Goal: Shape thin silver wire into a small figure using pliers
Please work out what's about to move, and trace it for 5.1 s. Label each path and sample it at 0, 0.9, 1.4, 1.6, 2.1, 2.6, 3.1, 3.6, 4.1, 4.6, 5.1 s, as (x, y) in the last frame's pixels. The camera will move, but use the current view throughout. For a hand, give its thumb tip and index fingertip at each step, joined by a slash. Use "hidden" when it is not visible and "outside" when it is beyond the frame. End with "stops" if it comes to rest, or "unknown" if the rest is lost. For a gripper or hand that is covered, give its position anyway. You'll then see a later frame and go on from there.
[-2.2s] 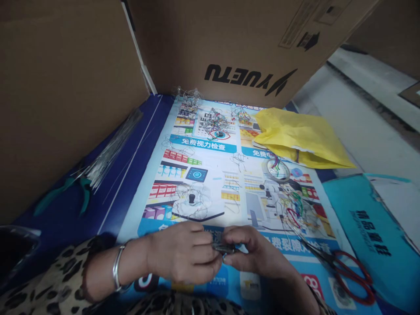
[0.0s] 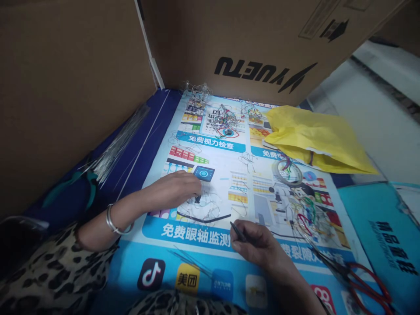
small dark pliers: (239, 233) (239, 233) (238, 233) (238, 234) (238, 235) (240, 231) (244, 217) (239, 218) (246, 215) (214, 256) (208, 263)
small silver wire figure: (205, 203) (206, 196) (206, 194) (206, 193) (207, 193) (208, 193) (208, 194) (208, 196) (210, 195) (207, 197) (207, 200)
left hand: (195, 193)/(200, 198) (196, 189)/(199, 190) (196, 187)/(204, 183) (195, 187)/(203, 183) (198, 190)/(204, 184) (199, 192)/(204, 186) (200, 194)/(205, 188) (202, 197)/(205, 192) stops
right hand: (234, 244)/(238, 248) (233, 245)/(237, 246) (233, 245)/(238, 248) (233, 245)/(238, 248) (233, 246)/(238, 249) (233, 241)/(236, 244) (234, 225)/(229, 214) (232, 227)/(224, 218) (237, 221)/(232, 209) (210, 267)/(213, 268) (207, 271)/(209, 277)

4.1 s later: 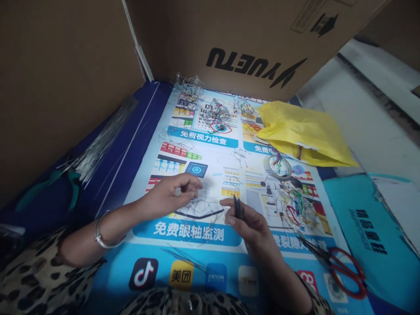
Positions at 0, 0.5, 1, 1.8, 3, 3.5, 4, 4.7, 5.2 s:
small dark pliers: (239, 210) (207, 253) (201, 259) (196, 257) (192, 262) stops
right hand: (229, 217)/(225, 205) (203, 264)/(206, 264) (200, 267)/(203, 274) (200, 268)/(198, 271) (194, 271)/(189, 271) (191, 270)/(189, 272) stops

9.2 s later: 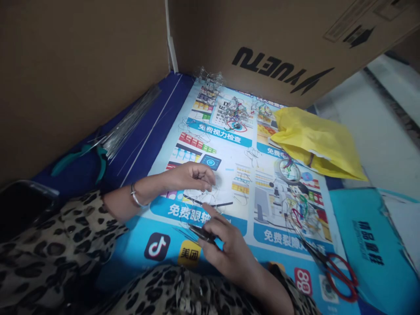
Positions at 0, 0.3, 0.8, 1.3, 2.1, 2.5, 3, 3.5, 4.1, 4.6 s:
small dark pliers: (205, 235) (205, 234) (205, 234) (207, 234) (202, 224) (205, 235) (234, 208) (237, 202) (241, 203) (241, 201)
right hand: (204, 243)/(205, 245) (202, 243)/(202, 241) (206, 244)/(201, 240) (204, 242)/(202, 240) (200, 231)/(200, 232) (206, 246)/(204, 244) (228, 214)/(227, 216) (231, 208)/(230, 205) (232, 208)/(233, 211) (232, 208)/(232, 208)

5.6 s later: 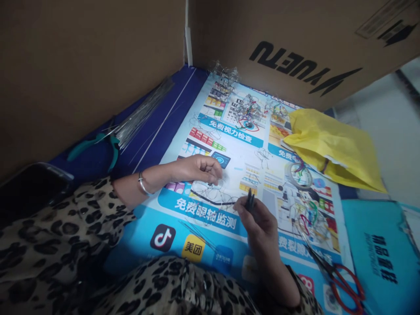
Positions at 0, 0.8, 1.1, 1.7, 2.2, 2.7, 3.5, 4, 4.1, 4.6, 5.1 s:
small dark pliers: (249, 202) (248, 202) (248, 201) (245, 201) (240, 203) (241, 201) (236, 197) (231, 190) (236, 189) (239, 187) (230, 188)
small silver wire figure: (220, 184) (222, 182) (223, 184) (225, 189) (225, 191) (227, 188) (224, 188) stops
left hand: (217, 182)/(219, 178) (217, 184)/(218, 180) (218, 184)/(219, 180) (222, 189)/(218, 188) (221, 189)/(217, 191) (222, 185)/(219, 188) stops
right hand: (239, 206)/(239, 208) (240, 206)/(239, 208) (243, 205)/(241, 209) (241, 204)/(240, 207) (235, 204)/(235, 207) (235, 201)/(235, 203) (232, 199)/(230, 198) (229, 194)/(228, 190) (233, 192)/(232, 191) (233, 191)/(232, 193) (224, 192)/(227, 198)

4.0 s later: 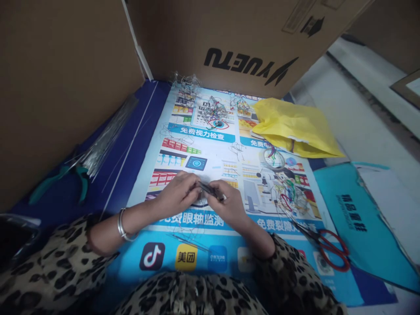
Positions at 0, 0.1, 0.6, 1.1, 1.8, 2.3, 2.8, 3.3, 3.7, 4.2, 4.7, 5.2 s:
small dark pliers: (211, 190) (215, 188) (217, 185) (209, 189) (216, 185) (213, 186) (213, 187) (218, 184) (228, 182) (228, 175) (220, 180) (227, 188)
small silver wire figure: (202, 190) (204, 189) (204, 188) (202, 189) (204, 189) (205, 195) (205, 196) (207, 196) (207, 192) (211, 193) (209, 196) (207, 193)
left hand: (198, 189)/(198, 192) (199, 188)/(198, 192) (198, 187)/(197, 191) (198, 187)/(200, 189) (202, 192)/(204, 188) (204, 195)/(202, 198) (198, 195)/(198, 199) (200, 195)/(201, 198) (200, 194)/(202, 195) (204, 199)/(207, 202) (204, 203)/(203, 207) (194, 198)/(197, 201)
right hand: (209, 194)/(208, 191) (212, 192)/(211, 191) (213, 191)/(212, 193) (205, 194)/(208, 199) (210, 191)/(211, 195) (209, 191)/(209, 194) (209, 192)/(210, 195) (211, 191)/(210, 192) (223, 186)/(222, 186) (217, 183)/(218, 182) (212, 189)/(210, 189) (217, 188)/(217, 188)

